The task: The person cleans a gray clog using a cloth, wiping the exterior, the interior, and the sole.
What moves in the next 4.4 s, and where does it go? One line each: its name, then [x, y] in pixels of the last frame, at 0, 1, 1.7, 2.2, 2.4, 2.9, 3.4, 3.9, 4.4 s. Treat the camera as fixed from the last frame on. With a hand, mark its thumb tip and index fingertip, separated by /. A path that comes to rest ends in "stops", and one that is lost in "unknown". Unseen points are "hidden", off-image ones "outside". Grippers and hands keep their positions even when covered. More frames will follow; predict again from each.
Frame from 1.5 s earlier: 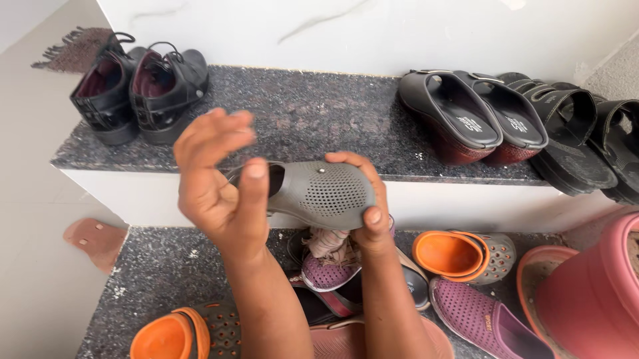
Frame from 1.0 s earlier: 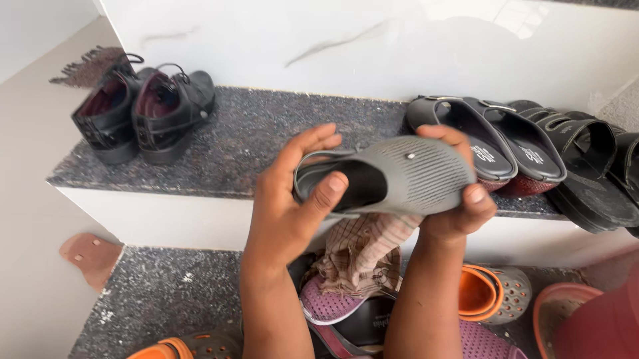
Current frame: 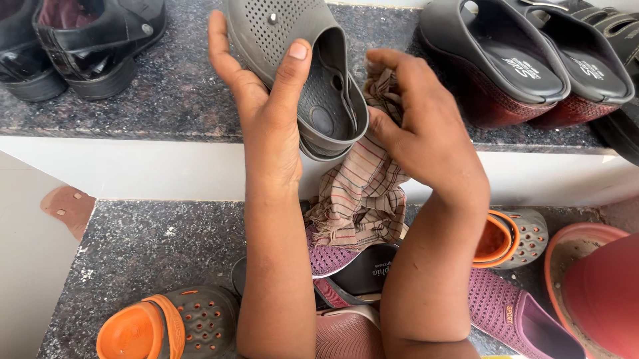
gray perforated clog: [298, 65] [358, 82] [367, 92] [359, 96] [375, 98] [371, 56] [366, 53] [370, 108] [362, 109]
beige checked cloth: [364, 179] [400, 166] [383, 166] [386, 167] [395, 166] [377, 193] [378, 191] [396, 160] [390, 162]
left hand: [299, 54]/[223, 16] [366, 117]/[341, 15] [366, 132]/[363, 12] [363, 128]/[365, 15] [372, 134]/[391, 18] [360, 119]/outside [369, 126]/outside [361, 136]/[335, 6] [351, 135]/[369, 39]
right hand: [369, 105]/[384, 52] [435, 38]/[448, 14] [402, 38]/[416, 30] [390, 63]/[394, 54] [447, 24]/[461, 10] [347, 123]/[340, 92] [357, 108]/[355, 67] [433, 37]/[445, 19] [429, 38]/[429, 26]

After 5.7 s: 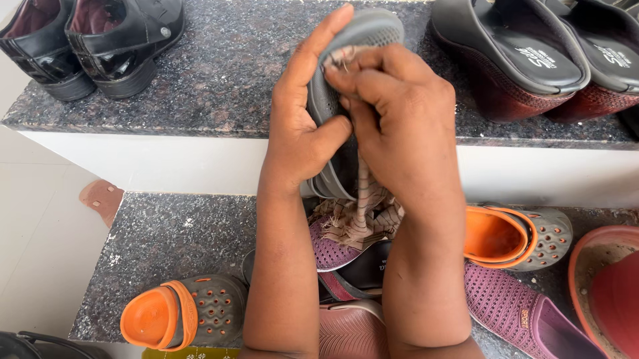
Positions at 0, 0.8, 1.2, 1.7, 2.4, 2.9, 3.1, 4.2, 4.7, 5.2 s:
gray perforated clog: [332, 100] [344, 93] [358, 108] [323, 103] [345, 128] [317, 95] [314, 86] [345, 87] [339, 62] [336, 86]
beige checked cloth: [365, 194] [378, 202] [421, 161] [387, 177] [396, 166] [373, 182] [378, 190] [397, 159] [363, 200] [369, 197]
left hand: [343, 116]/[339, 37] [339, 116]/[357, 48] [334, 125]/[355, 50] [332, 167]/[316, 27] [318, 134]/[346, 119] [297, 101]/[311, 90] [292, 100]/[305, 86] [348, 90]/[309, 33] [390, 91]/[296, 21] [371, 74]/[321, 17]
right hand: [355, 91]/[343, 69] [360, 117]/[350, 107] [458, 81]/[450, 65] [358, 118]/[353, 109] [467, 33]/[473, 10] [370, 66]/[362, 41] [385, 115]/[353, 90] [415, 69]/[413, 66] [376, 120]/[357, 97] [373, 89]/[366, 41]

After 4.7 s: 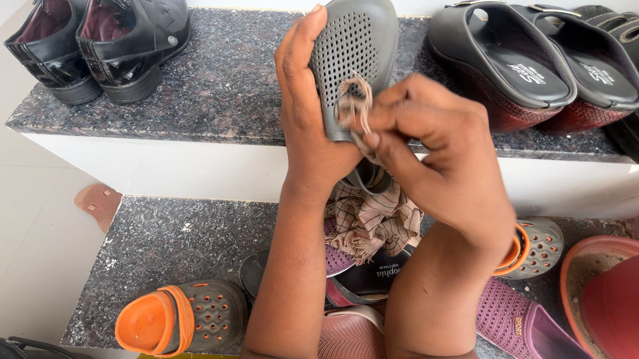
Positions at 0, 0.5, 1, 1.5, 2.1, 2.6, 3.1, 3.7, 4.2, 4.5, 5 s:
gray perforated clog: [351, 72] [347, 94] [311, 93] [313, 97] [277, 91] [271, 81] [284, 66] [236, 70] [250, 71] [260, 64] [288, 75]
beige checked cloth: [371, 204] [379, 201] [396, 175] [363, 208] [358, 208] [358, 213] [389, 182] [348, 206] [345, 193] [357, 198] [369, 190]
left hand: [398, 101]/[313, 32] [380, 83]/[337, 28] [301, 71]/[266, 24] [314, 75]/[282, 27] [254, 68]/[225, 25] [239, 72]/[193, 43] [301, 83]/[192, 44] [237, 93]/[152, 96] [279, 105]/[152, 104] [278, 107]/[135, 74] [321, 109]/[313, 81]
right hand: [386, 128]/[369, 106] [386, 99]/[382, 53] [409, 100]/[405, 88] [361, 167]/[340, 163] [333, 150]/[323, 141] [352, 162]/[336, 150] [433, 60]/[457, 66] [334, 162]/[355, 147] [323, 107]/[349, 97] [350, 106]/[369, 114] [358, 87]/[371, 108]

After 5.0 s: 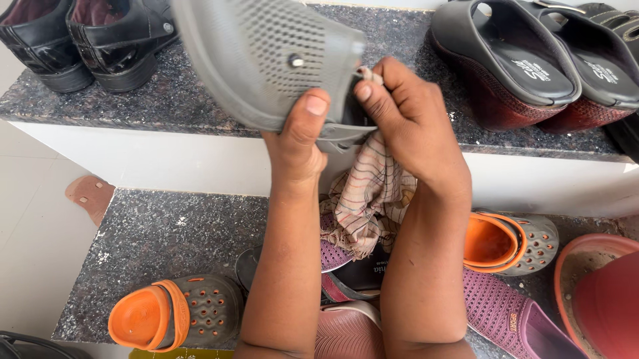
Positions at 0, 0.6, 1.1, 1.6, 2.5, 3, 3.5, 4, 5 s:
gray perforated clog: [290, 65] [235, 72] [224, 55] [237, 56] [255, 67] [294, 67] [341, 83] [347, 73] [247, 64]
beige checked cloth: [369, 184] [369, 183] [337, 185] [342, 170] [367, 182] [366, 192] [382, 188] [377, 193] [349, 199]
left hand: [323, 101]/[314, 72] [277, 98]/[273, 55] [226, 69]/[262, 50] [249, 64]/[264, 39] [204, 54]/[270, 22] [255, 55]/[295, 30] [328, 67]/[337, 40] [356, 134]/[358, 57] [198, 61]/[228, 44]
right hand: [362, 79]/[373, 102] [376, 88]/[378, 104] [310, 140]/[332, 116] [316, 104]/[350, 75] [390, 66]/[423, 46] [365, 118]/[366, 85] [402, 72]/[400, 54] [410, 49]/[423, 63] [310, 145]/[286, 118]

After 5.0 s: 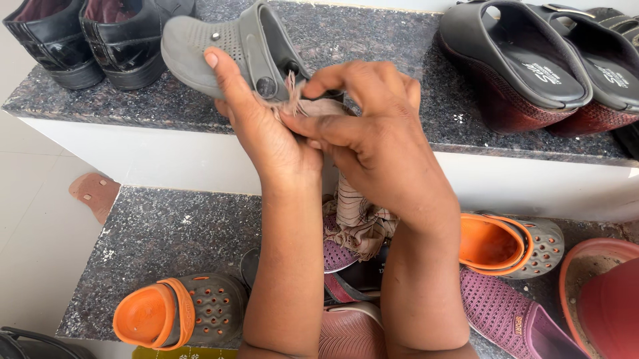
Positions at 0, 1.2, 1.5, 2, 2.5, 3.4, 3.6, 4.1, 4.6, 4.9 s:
gray perforated clog: [255, 65] [284, 54] [273, 62] [283, 70] [266, 62] [305, 57] [287, 59] [285, 61] [296, 59] [292, 66]
beige checked cloth: [354, 199] [355, 193] [362, 196] [362, 187] [341, 199] [335, 200] [339, 155] [340, 158] [350, 192] [366, 176]
left hand: [208, 61]/[235, 45] [236, 71]/[278, 46] [215, 57]/[283, 22] [227, 52]/[291, 47] [211, 64]/[281, 44] [258, 56]/[306, 46] [252, 60]/[301, 40] [242, 61]/[293, 45] [263, 61]/[280, 37] [246, 59]/[288, 32]
right hand: [316, 146]/[293, 118] [342, 140]/[337, 120] [355, 143]/[346, 128] [355, 107]/[356, 98] [338, 168]/[340, 158] [348, 162]/[330, 102] [333, 169]/[331, 92] [331, 169]/[324, 125] [325, 155]/[335, 108] [393, 114]/[401, 93]

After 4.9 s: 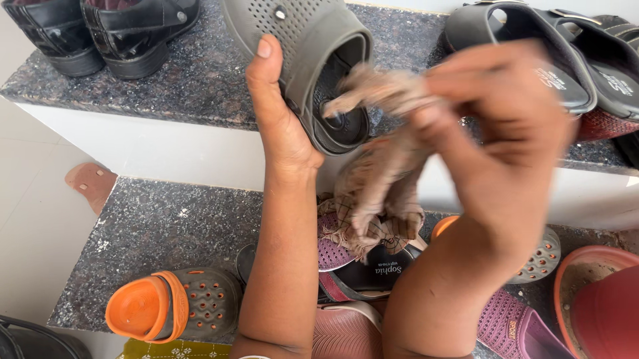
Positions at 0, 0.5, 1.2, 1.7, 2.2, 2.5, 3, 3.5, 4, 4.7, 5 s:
gray perforated clog: [310, 60] [313, 52] [304, 50] [294, 53] [301, 61] [314, 62] [303, 37] [349, 58] [313, 39] [288, 56] [312, 57]
beige checked cloth: [381, 175] [356, 196] [360, 191] [356, 197] [396, 162] [413, 147] [333, 151] [342, 201] [345, 187] [379, 157] [407, 115]
left hand: [265, 50]/[307, 25] [274, 49]/[309, 21] [279, 48]/[323, 36] [245, 48]/[304, 36] [245, 42]/[305, 29] [262, 44]/[316, 25] [263, 36]/[319, 23] [310, 50]/[360, 47] [260, 27]/[326, 27] [218, 41]/[299, 21] [251, 31]/[310, 15]
right hand: [413, 112]/[424, 91] [351, 134]/[339, 99] [339, 129]/[328, 101] [329, 123]/[320, 94] [454, 86]/[447, 82] [530, 85]/[519, 83] [315, 186]/[326, 77] [304, 120]/[347, 113] [346, 158]/[337, 126] [428, 142]/[414, 101] [491, 64]/[585, 37]

